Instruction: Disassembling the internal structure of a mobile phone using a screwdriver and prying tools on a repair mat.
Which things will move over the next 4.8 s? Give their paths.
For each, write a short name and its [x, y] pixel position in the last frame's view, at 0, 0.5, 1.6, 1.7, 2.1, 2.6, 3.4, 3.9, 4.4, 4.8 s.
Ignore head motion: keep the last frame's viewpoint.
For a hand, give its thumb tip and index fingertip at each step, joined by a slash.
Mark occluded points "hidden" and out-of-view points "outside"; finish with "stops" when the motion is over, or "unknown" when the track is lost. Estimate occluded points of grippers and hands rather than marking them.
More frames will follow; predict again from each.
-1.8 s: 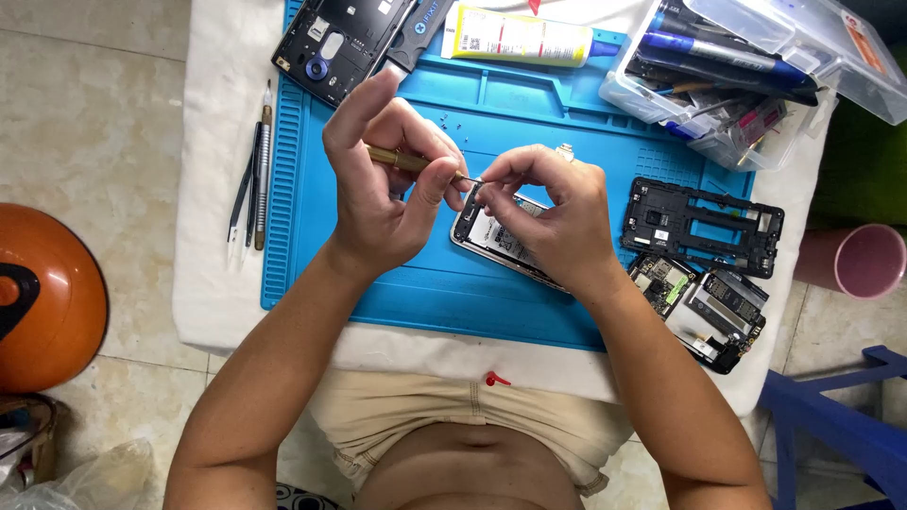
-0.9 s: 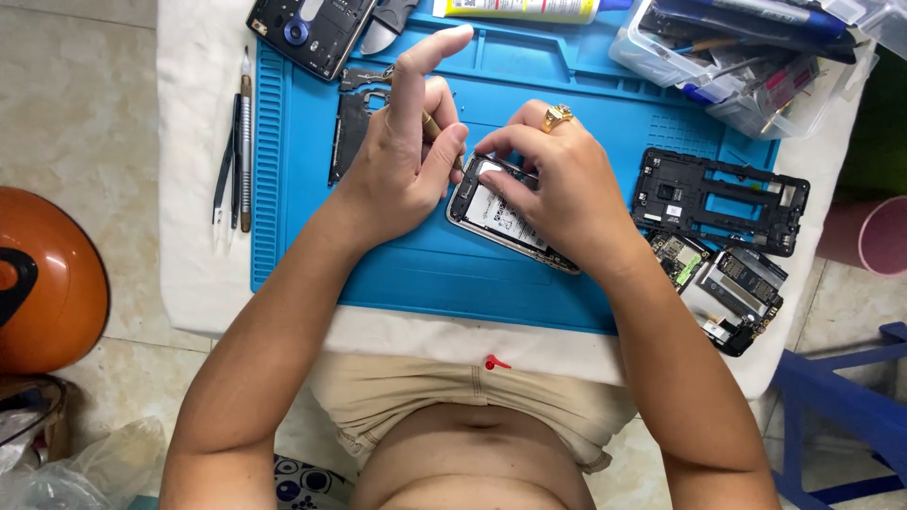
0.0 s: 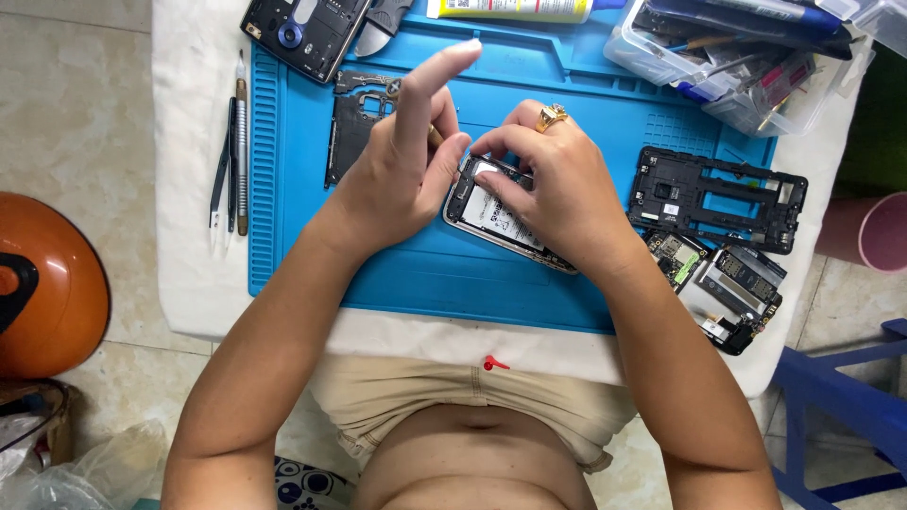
gold precision screwdriver: [434, 136] hidden hidden hidden [473, 144] [480, 146] [471, 146] [470, 145] [378, 52] [378, 56]
left hand: [467, 139]/[464, 50] [485, 167]/[497, 113] [479, 168]/[496, 133] [487, 169]/[496, 134] [490, 173]/[483, 125] [476, 163]/[492, 129] [483, 169]/[482, 128] [490, 180]/[485, 123] [399, 66]/outside [398, 66]/[358, 22]
right hand: [477, 173]/[479, 156] [479, 170]/[479, 162] [480, 181]/[498, 171] [476, 178]/[496, 167] [476, 170]/[478, 162] [479, 173]/[494, 170] [474, 172]/[478, 165] [474, 172]/[479, 166] [459, 236]/[477, 145] [461, 221]/[485, 137]

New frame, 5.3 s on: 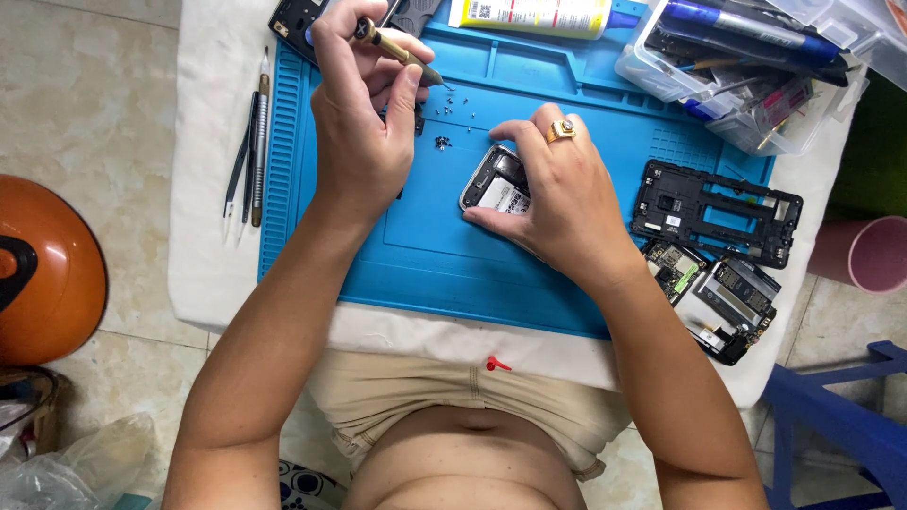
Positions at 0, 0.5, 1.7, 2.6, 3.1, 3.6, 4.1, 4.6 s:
gold precision screwdriver: [402, 55] [438, 78] [438, 86] [467, 140] [472, 144] [490, 153] stops
opened silver-edged smartphone: [522, 205] [528, 213] [527, 215] [531, 190] stops
left hand: [415, 65]/[384, 16] [451, 88]/[421, 28] [456, 96]/[420, 33] [482, 159]/[475, 115] [484, 164]/[480, 119] [492, 153]/[508, 132] [509, 169]/[515, 143] [506, 179]/[511, 138]
right hand: [467, 219]/[497, 137] [493, 144]/[502, 137] [486, 160]/[509, 137] [484, 197]/[521, 125] [484, 197]/[521, 125] [484, 195]/[519, 131] [487, 190]/[519, 132] [488, 182]/[520, 135]

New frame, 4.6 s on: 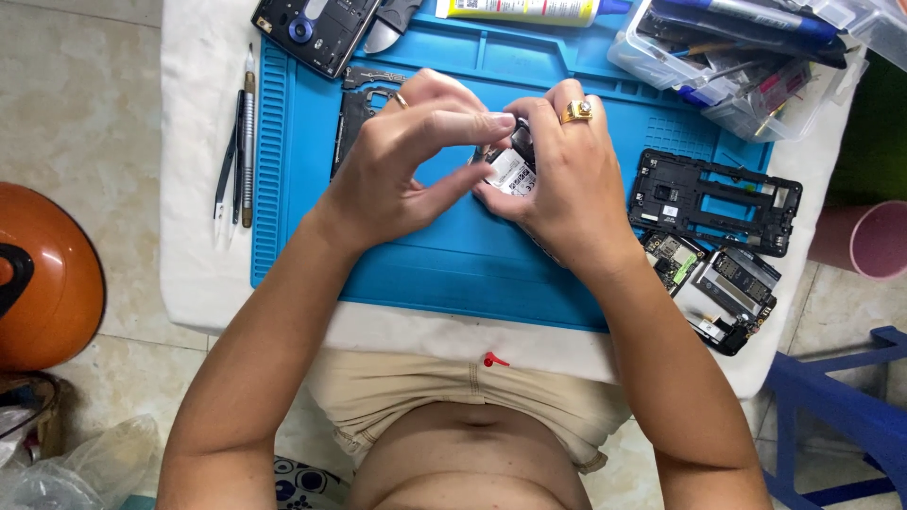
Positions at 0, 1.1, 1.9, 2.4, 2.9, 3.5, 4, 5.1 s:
gold precision screwdriver: [485, 150] [418, 81] [395, 73] [389, 69] [375, 52] [409, 99] [392, 82] [397, 85]
opened silver-edged smartphone: [526, 181] [512, 201] [513, 203] [517, 206] [512, 208] [521, 142] [511, 143] [509, 125]
left hand: [498, 172]/[501, 130] [441, 87]/[418, 70] [415, 69]/[400, 63] [407, 65]/[396, 60] [390, 66]/[401, 63] [446, 95]/[443, 102] [443, 93]/[443, 83] [447, 123]/[448, 48]
right hand: [482, 175]/[512, 126] [465, 182]/[480, 130] [488, 125]/[488, 127] [506, 132]/[506, 101] [472, 228]/[503, 162] [546, 108]/[572, 79] [551, 107]/[559, 75] [479, 169]/[541, 57]

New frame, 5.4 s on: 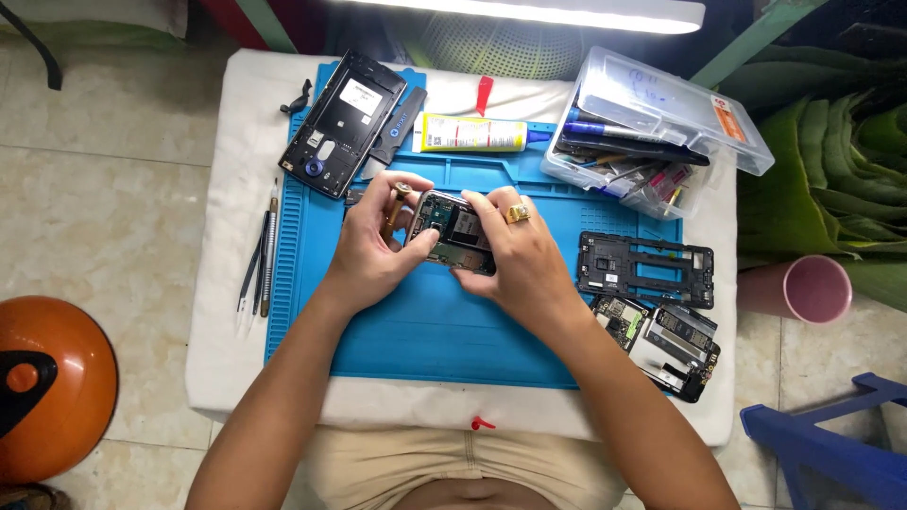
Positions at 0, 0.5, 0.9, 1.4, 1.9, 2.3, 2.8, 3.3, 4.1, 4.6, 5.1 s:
gold precision screwdriver: [394, 210] [313, 178] [300, 174] [361, 210] [352, 227] [309, 256] [401, 275] [414, 299] stops
opened silver-edged smartphone: [473, 238] [465, 287] stops
black charging-coil cover plate: hidden [366, 241] [366, 241] [364, 249] [360, 268] [379, 262] [442, 261] [448, 287] stops
left hand: [433, 233]/[429, 188] [317, 173]/[327, 150] [309, 170]/[312, 148] [383, 240]/[371, 201] [367, 254]/[362, 225] [346, 241]/[356, 213] [423, 289]/[417, 252] [427, 314]/[429, 284] stops
right hand: [463, 272]/[465, 195] [475, 323]/[448, 255] [459, 324]/[441, 252] [452, 268]/[453, 233] [474, 235]/[460, 226] [436, 277]/[426, 243] [474, 246]/[480, 256] [513, 198]/[502, 200] [485, 284]/[479, 247] [478, 304]/[478, 253] [487, 308]/[479, 253]

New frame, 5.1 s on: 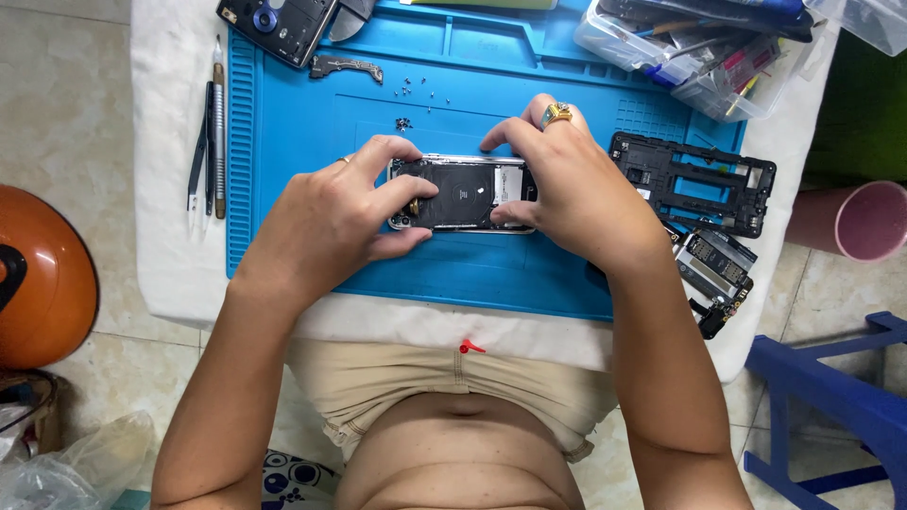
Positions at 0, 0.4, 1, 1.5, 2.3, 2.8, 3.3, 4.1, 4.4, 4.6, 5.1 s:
gold precision screwdriver: [412, 208] [414, 209] [415, 208] [415, 209] [356, 126] [392, 68] [410, 80] [416, 85] [418, 85] [439, 101] [444, 107]
opened silver-edged smartphone: [463, 194] [463, 194] [463, 194] [463, 192] [458, 168] [495, 123] [495, 141] [501, 130] [503, 127] [528, 113] [542, 100]
black charging-coil cover plate: [445, 194] [445, 193] [447, 194] [448, 193] [451, 154] [499, 102] [500, 121] [506, 111] [508, 107] [536, 93] [551, 80]
left hand: [420, 228]/[421, 192] [419, 226]/[420, 193] [420, 224]/[422, 191] [423, 227]/[423, 192] [440, 146]/[413, 66] [471, 80]/[458, 54] [475, 88]/[472, 82] [478, 86]/[477, 76] [477, 86]/[479, 74] [496, 108]/[495, 101] [498, 131]/[506, 99]
right hand: [492, 223]/[488, 152] [493, 223]/[488, 153] [492, 223]/[488, 152] [481, 231]/[483, 159] [447, 202]/[459, 169] [490, 109]/[497, 75] [560, 72]/[516, 113] [556, 70]/[516, 92] [553, 71]/[516, 99] [588, 64]/[543, 92] [617, 45]/[553, 56]

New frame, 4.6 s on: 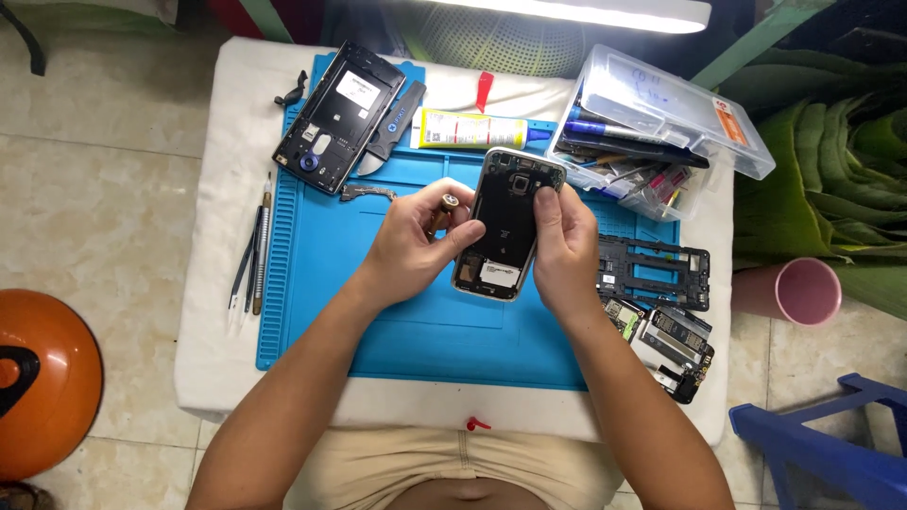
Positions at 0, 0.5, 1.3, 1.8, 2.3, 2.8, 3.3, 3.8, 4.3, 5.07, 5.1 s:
gold precision screwdriver: [439, 217] [444, 221] [438, 218] [315, 179] [408, 182] [411, 185] [420, 188] [421, 190] [423, 192] [415, 192] [411, 191]
opened silver-edged smartphone: [507, 224] [516, 216] [521, 189] [473, 239] [457, 279] stops
black charging-coil cover plate: [512, 210] [522, 202] [526, 175] [463, 228] [442, 280] stops
left hand: [483, 221]/[482, 215] [486, 237]/[490, 214] [477, 225]/[488, 202] [282, 151]/[349, 166] [436, 183]/[421, 186] [429, 174]/[421, 180] [436, 180]/[436, 186] [440, 184]/[437, 188] [441, 187]/[441, 190] [436, 192]/[430, 185] [432, 192]/[424, 183]
right hand: [547, 189]/[517, 207] [564, 181]/[522, 187] [521, 194]/[521, 169] [481, 234]/[473, 202] [451, 277]/[452, 248] [457, 241]/[463, 205] [462, 233]/[468, 235] [462, 234]/[470, 238] [462, 233]/[469, 239] [459, 314]/[461, 229] [463, 326]/[458, 236]

